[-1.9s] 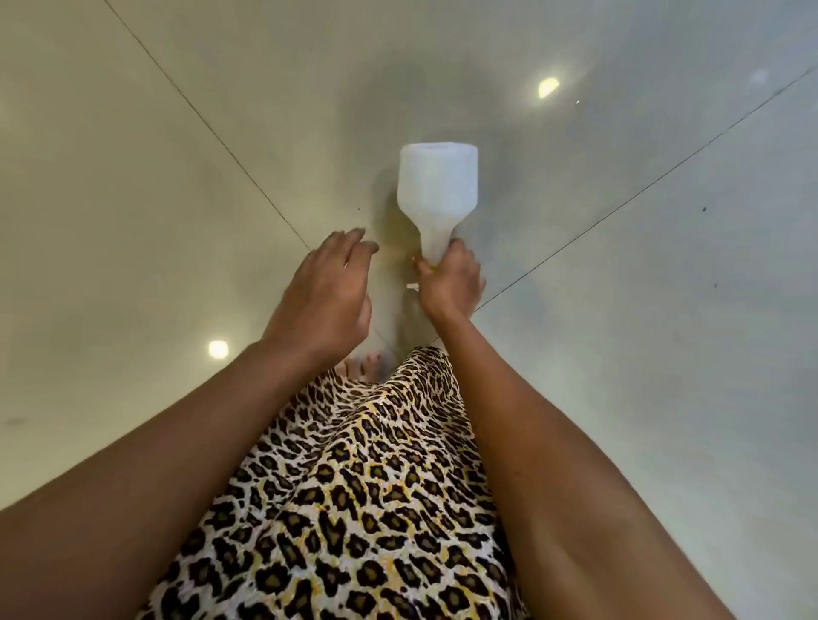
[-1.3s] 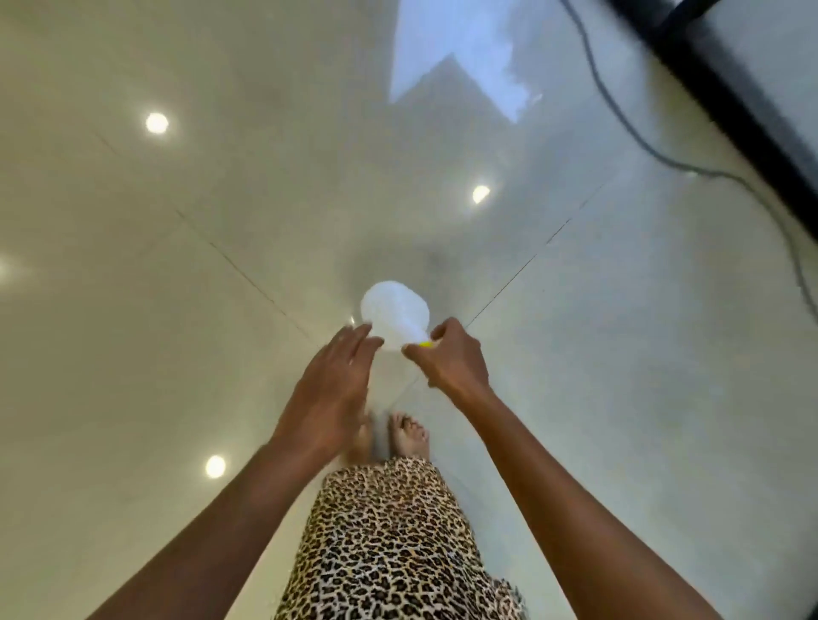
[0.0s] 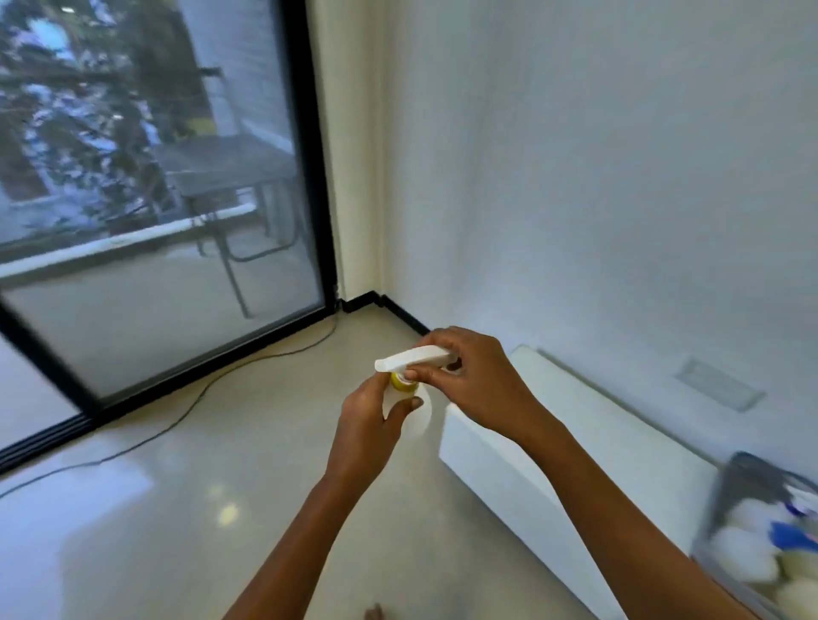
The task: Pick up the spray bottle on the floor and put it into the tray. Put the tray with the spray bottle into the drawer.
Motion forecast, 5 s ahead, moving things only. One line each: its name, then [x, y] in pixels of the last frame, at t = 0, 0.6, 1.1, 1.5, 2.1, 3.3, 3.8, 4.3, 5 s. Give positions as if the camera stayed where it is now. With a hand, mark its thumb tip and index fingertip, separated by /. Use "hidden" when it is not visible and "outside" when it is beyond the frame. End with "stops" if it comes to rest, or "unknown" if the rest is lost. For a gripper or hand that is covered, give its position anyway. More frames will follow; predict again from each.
white spray bottle with yellow collar and white nozzle: [406, 390] [623, 342] [767, 379] outside [805, 475] [788, 486] [788, 486] [788, 486] [776, 483]
gray perforated plastic tray: [762, 537] [762, 537] [762, 537] [762, 537] [762, 537] [762, 537] [762, 537] [786, 546] [783, 544]
left hand: [425, 392]/[414, 367] [644, 336]/[639, 322] [797, 373]/[795, 363] outside [817, 395]/[815, 390] outside outside outside [804, 476]/[800, 480]
right hand: [412, 365]/[418, 346] [654, 300]/[657, 290] [816, 340]/[817, 329] outside outside outside outside [785, 616]/[774, 614] outside

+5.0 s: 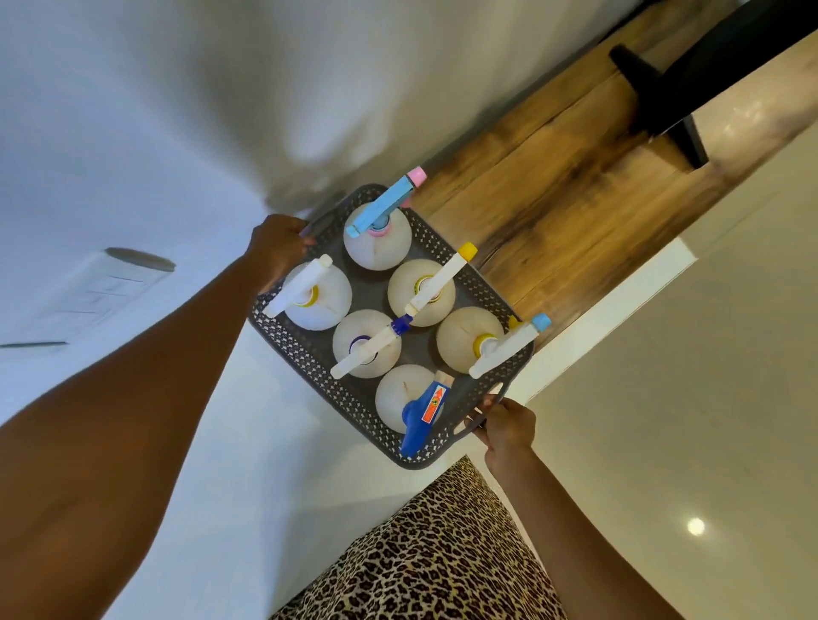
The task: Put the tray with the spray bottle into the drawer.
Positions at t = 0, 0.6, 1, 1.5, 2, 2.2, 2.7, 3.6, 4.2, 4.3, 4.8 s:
white spray bottle with yellow collar and white nozzle: [313, 295] [212, 501] outside outside outside outside outside stops
gray perforated plastic tray: [391, 326] [334, 406] [280, 517] [237, 536] [232, 509] [233, 508] [233, 489] stops
white cabinet drawer: [346, 483] [346, 483] [346, 483] [346, 483] [346, 483] [346, 483] [346, 483] [346, 483] [346, 483] [346, 483] [292, 502]
left hand: [306, 239]/[311, 237] [148, 482]/[158, 463] outside outside outside outside outside outside [248, 593]/[285, 552] [239, 589]/[280, 543] [230, 600]/[275, 544]
right hand: [484, 397]/[478, 397] [456, 420]/[444, 428] [361, 497]/[352, 514] [298, 507]/[294, 511] [280, 474]/[279, 483] [280, 474]/[280, 476] [291, 506]/[291, 487] [354, 603]/[345, 607] [354, 500]/[336, 506] [352, 490]/[333, 495] [353, 493]/[329, 493]

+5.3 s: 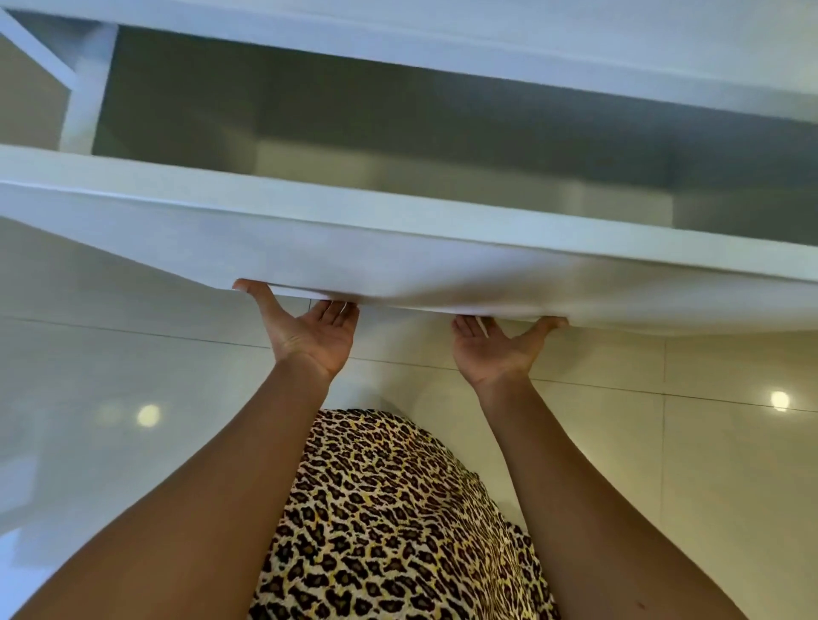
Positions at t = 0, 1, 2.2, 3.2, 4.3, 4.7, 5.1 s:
white spray bottle with yellow collar and white nozzle: outside outside outside outside outside outside [141, 42]
gray perforated plastic tray: outside outside outside outside outside outside [617, 126]
white cabinet drawer: [435, 217] [526, 207] [507, 404] [504, 470] stops
left hand: [248, 266]/[341, 294] [464, 296]/[388, 107] outside outside/[331, 471] outside unknown
right hand: [560, 305]/[474, 304] [518, 277]/[638, 135] outside outside/[723, 557] outside outside outside

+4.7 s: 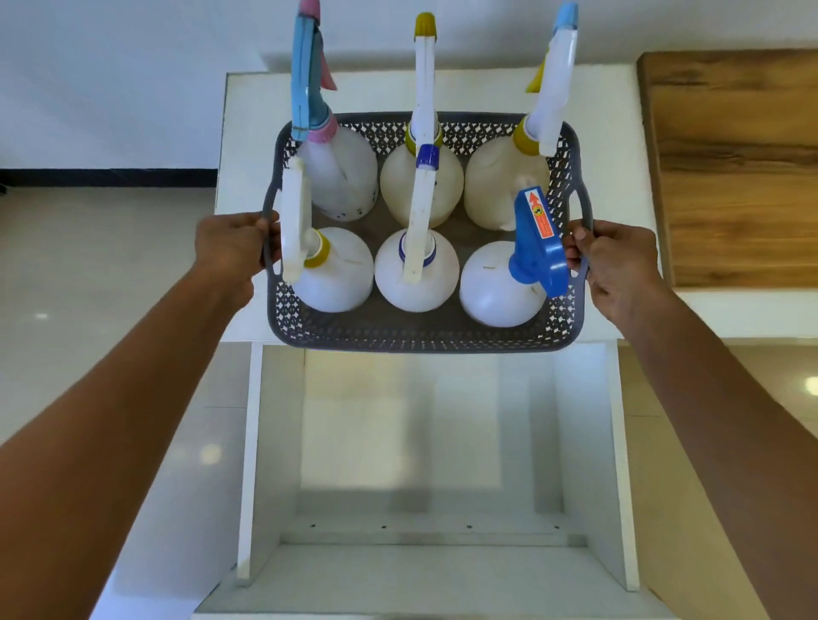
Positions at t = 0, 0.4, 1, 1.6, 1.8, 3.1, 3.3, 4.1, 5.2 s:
white spray bottle with yellow collar and white nozzle: [326, 260] [327, 408] [347, 495] [377, 464] [376, 465] [378, 502] [378, 502] [378, 502] hidden
gray perforated plastic tray: [427, 235] [433, 368] [435, 456] [435, 431] [435, 430] [433, 483] [433, 483] [433, 483] hidden
white cabinet drawer: [432, 473] [432, 473] [432, 473] [432, 473] [432, 473] [429, 496] [431, 489] [432, 417] [430, 360]
left hand: [264, 237]/[272, 224] [260, 388]/[268, 362] [298, 457]/[304, 443] [338, 441]/[343, 432] [339, 442]/[343, 432] outside/[369, 613] outside/[368, 610] [382, 542]/[373, 475] [388, 420]/[370, 351]
right hand: [576, 231]/[567, 230] [596, 378]/[579, 368] [568, 464]/[560, 450] [529, 440]/[523, 432] [528, 441]/[521, 434] outside outside/[477, 619] [443, 542]/[470, 485] [444, 409]/[466, 353]

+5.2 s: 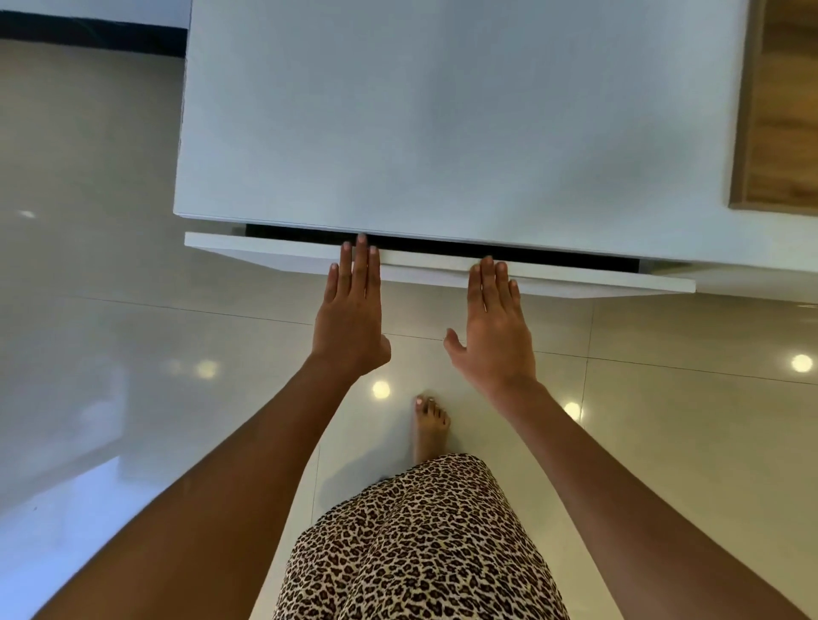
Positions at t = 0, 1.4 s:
white cabinet drawer: [437, 266] [429, 250]
left hand: [383, 329]/[369, 246] [338, 226]/[357, 190]
right hand: [447, 321]/[479, 260] [493, 254]/[501, 183]

